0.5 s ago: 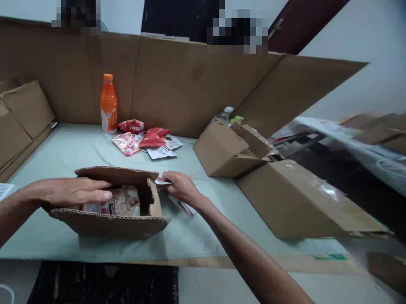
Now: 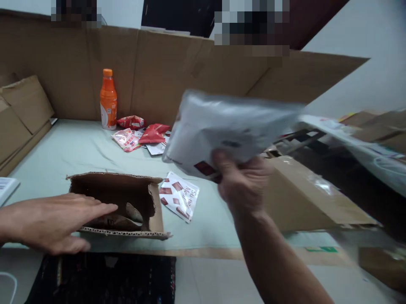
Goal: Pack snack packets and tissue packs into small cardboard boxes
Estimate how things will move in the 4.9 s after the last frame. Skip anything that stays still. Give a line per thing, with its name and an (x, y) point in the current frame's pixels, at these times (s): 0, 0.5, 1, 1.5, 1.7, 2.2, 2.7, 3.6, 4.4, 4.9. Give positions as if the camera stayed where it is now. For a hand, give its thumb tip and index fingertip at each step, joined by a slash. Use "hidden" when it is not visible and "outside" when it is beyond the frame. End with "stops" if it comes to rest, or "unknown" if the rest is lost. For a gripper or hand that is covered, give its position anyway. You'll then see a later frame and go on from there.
small cardboard box with clear tape: (117, 205) (119, 209) (124, 208) (129, 207) (128, 209) (127, 209) (117, 192) (116, 197) (119, 198) (111, 191)
white Super Meal pouch: (225, 135) (105, 204) (113, 203) (111, 205) (108, 206) (101, 201) (101, 201) (101, 201) hidden hidden
pink snack packet: (127, 139) (127, 139) (125, 140) (123, 156) (158, 120) (111, 195) (120, 192) (120, 192) hidden hidden
left hand: (81, 243)/(114, 210) (84, 237)/(110, 231) (87, 232)/(110, 216) (91, 233)/(110, 217) (82, 235)/(104, 223) (83, 234)/(103, 222) (73, 206)/(51, 171) (79, 197)/(76, 176) (88, 189)/(97, 174) (81, 203)/(91, 180)
right hand: (206, 152)/(204, 150) (126, 206)/(123, 212) (134, 136)/(131, 136) (120, 146)/(123, 143) (146, 133)/(157, 122) (116, 199)/(113, 198) (176, 204)/(176, 194) (151, 238)/(150, 185) (149, 210)/(135, 190) (139, 225)/(134, 187)

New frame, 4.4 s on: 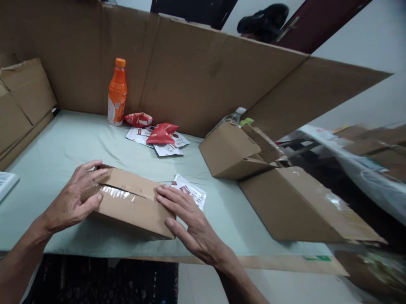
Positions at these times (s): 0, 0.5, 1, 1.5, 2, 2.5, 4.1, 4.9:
small cardboard box with clear tape: (132, 203) (121, 194) (155, 195) (175, 200) (266, 203) (262, 197) stops
white Super Meal pouch: (191, 193) (191, 193) (191, 193) (191, 193) (191, 193) (191, 193) (139, 158) (128, 141)
small cardboard box with notched flap: (13, 120) (13, 120) (13, 120) (13, 120) (13, 120) (13, 120) (13, 120) outside
left hand: (99, 191)/(109, 175) (90, 206)/(101, 182) (121, 213)/(136, 183) (141, 206)/(158, 176) (244, 197)/(249, 166) (247, 158)/(252, 139) (126, 173)/(128, 164) outside
right hand: (167, 218)/(153, 196) (152, 232)/(147, 191) (196, 243)/(198, 202) (220, 249)/(234, 211) (295, 228)/(328, 216) (286, 222)/(370, 228) (138, 175)/(131, 167) (144, 161)/(143, 155)

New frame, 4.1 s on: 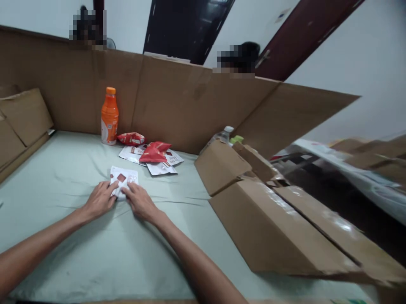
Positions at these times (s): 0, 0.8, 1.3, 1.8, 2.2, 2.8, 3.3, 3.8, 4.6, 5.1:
white Super Meal pouch: (124, 181) (114, 164) (113, 167) (113, 167) (113, 167) (113, 167) (113, 167) (113, 167) (113, 167) (120, 163)
small cardboard box with notched flap: (10, 142) outside (106, 220) (107, 217) (91, 258) (91, 258) (91, 258) (99, 245) (110, 224) (112, 227)
large red snack bag: (155, 152) (155, 152) (155, 152) (163, 149) (215, 223) (147, 228) (169, 134) (101, 198) (119, 237) (119, 237)
left hand: (117, 194)/(120, 184) outside (74, 241)/(84, 253) (77, 238)/(103, 238) (120, 206)/(111, 130) (118, 214)/(106, 161) (77, 222)/(83, 149) (64, 241)/(65, 248) (72, 247)/(81, 253) (83, 253)/(100, 241)
right hand: (130, 196)/(123, 187) (138, 181)/(137, 174) (156, 170)/(154, 166) (165, 143)/(165, 144) (291, 219)/(263, 200) unknown

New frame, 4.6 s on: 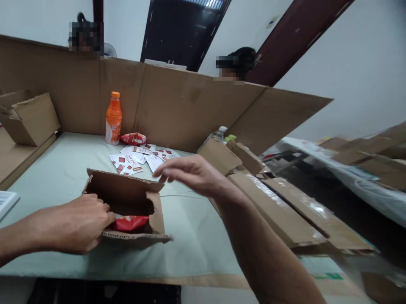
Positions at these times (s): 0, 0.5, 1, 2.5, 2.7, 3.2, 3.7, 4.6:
white Super Meal pouch: (126, 164) (127, 162) (124, 211) (124, 211) (124, 211) (124, 211) hidden hidden
small cardboard box with notched flap: (126, 209) (126, 214) (125, 212) (131, 222) (130, 224) (130, 221) (127, 223) (129, 218)
white Super Meal pouch: (156, 165) (156, 165) (156, 165) (156, 165) (157, 163) (189, 140) (118, 203) hidden
left hand: (95, 229)/(102, 234) (102, 235)/(115, 227) (93, 234)/(111, 224) (90, 247)/(121, 226) (82, 251)/(121, 226) (97, 244)/(122, 228) (100, 245)/(122, 233) (97, 202)/(104, 186)
right hand: (154, 174)/(147, 179) (129, 176)/(126, 173) (165, 186)/(168, 189) (142, 186)/(130, 187) (167, 168)/(160, 163) (195, 149)/(187, 147) (129, 200)/(125, 204) (162, 246)/(151, 208)

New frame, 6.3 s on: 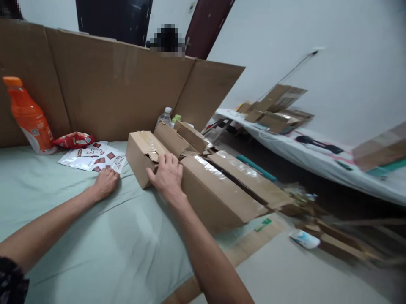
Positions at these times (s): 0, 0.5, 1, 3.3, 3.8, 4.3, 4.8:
small cardboard box with clear tape: (216, 193) (216, 193) (202, 190) (209, 192) stops
small cardboard box with notched flap: (146, 157) (149, 150) (157, 148) (149, 157) stops
white Super Meal pouch: (110, 163) (106, 163) (106, 163) (102, 172) (113, 193) (113, 193) hidden
small cardboard box with torn edges: hidden hidden hidden (43, 230) (49, 235) (56, 239) (64, 245)
small red snack bag: (74, 140) (74, 140) (74, 140) (74, 140) (74, 140) (87, 132) outside
left hand: (120, 182)/(119, 174) (137, 172)/(135, 162) (157, 168)/(154, 161) outside unknown
right hand: (150, 168)/(157, 160) (162, 176)/(174, 159) (210, 195)/(208, 180) (105, 188)/(109, 184) (90, 152)/(90, 143) (99, 142)/(101, 145) (14, 253)/(33, 255)

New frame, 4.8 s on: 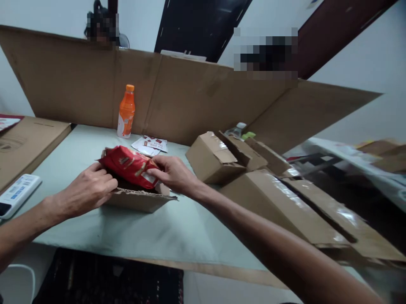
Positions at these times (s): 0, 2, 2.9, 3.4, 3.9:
white Super Meal pouch: hidden (167, 173) (128, 178) (138, 190) (138, 190)
small red snack bag: (129, 167) (136, 192) stops
white Super Meal pouch: (155, 144) (155, 144) (155, 144) (154, 142) (160, 137)
right hand: (146, 169)/(156, 173) (170, 170)/(174, 168) (145, 185)/(133, 183) (160, 143)/(157, 137) (161, 136)/(161, 136)

